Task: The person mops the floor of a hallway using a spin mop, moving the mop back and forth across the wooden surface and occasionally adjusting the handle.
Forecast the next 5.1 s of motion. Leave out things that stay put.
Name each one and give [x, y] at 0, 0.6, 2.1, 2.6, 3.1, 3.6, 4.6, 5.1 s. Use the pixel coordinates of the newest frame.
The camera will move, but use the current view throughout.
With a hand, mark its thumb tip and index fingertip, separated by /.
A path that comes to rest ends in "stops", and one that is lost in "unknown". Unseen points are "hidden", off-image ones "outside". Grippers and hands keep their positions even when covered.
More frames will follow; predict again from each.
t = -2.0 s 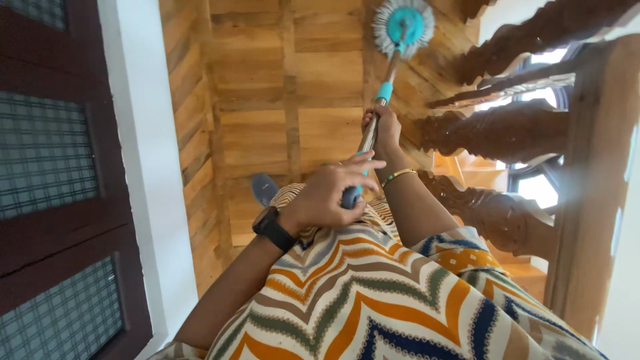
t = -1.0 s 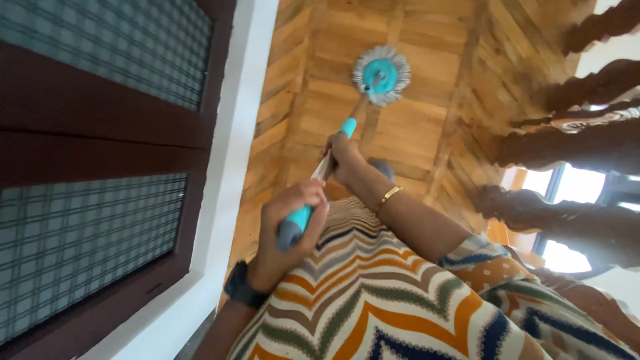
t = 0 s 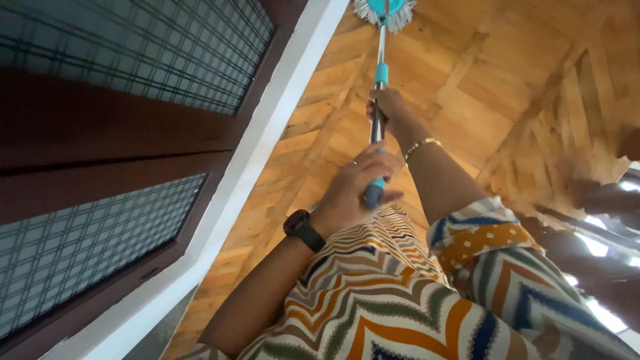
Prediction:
teal spin mop: [381, 74] [307, 169] [454, 254] outside outside outside outside outside
left hand: [400, 200]/[384, 180] [280, 293]/[267, 293] outside/[393, 354] outside outside outside outside outside
right hand: [370, 93]/[374, 96] [301, 153]/[303, 154] [416, 219]/[434, 209] [402, 302]/[411, 303] [387, 337]/[384, 339] outside outside outside

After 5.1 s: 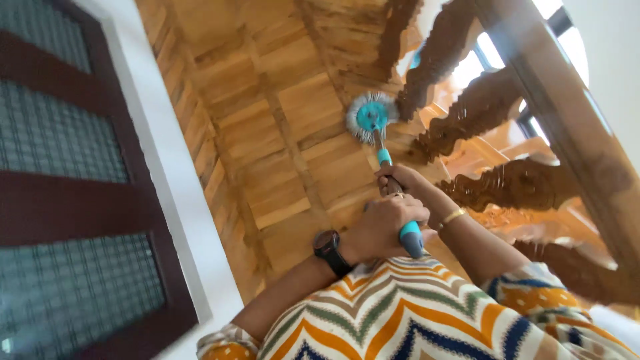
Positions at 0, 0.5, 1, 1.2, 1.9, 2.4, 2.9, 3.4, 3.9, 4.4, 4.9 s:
teal spin mop: [384, 157] [391, 117] [323, 232] [293, 302] [357, 310] [471, 253] [443, 313] outside outside [164, 330] outside
left hand: [433, 238]/[418, 228] [442, 179]/[431, 175] [393, 316]/[378, 318] outside outside outside outside outside outside outside outside
right hand: [378, 171]/[384, 174] [376, 148]/[381, 148] [325, 237]/[329, 235] [302, 295]/[305, 288] [356, 286]/[357, 283] [448, 240]/[451, 242] [412, 290]/[415, 293] outside outside [196, 313]/[199, 306] outside/[208, 350]

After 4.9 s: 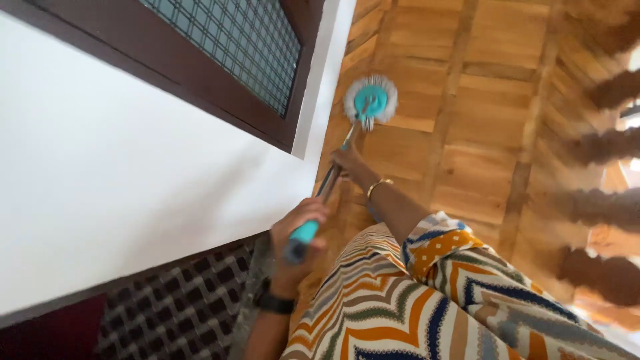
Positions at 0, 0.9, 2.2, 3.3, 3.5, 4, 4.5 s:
teal spin mop: [346, 147] [410, 320] [551, 330] outside outside outside outside
left hand: [323, 242]/[322, 219] outside outside outside outside outside outside
right hand: [331, 157]/[336, 154] [378, 272]/[397, 266] [494, 274]/[508, 268] outside outside outside outside

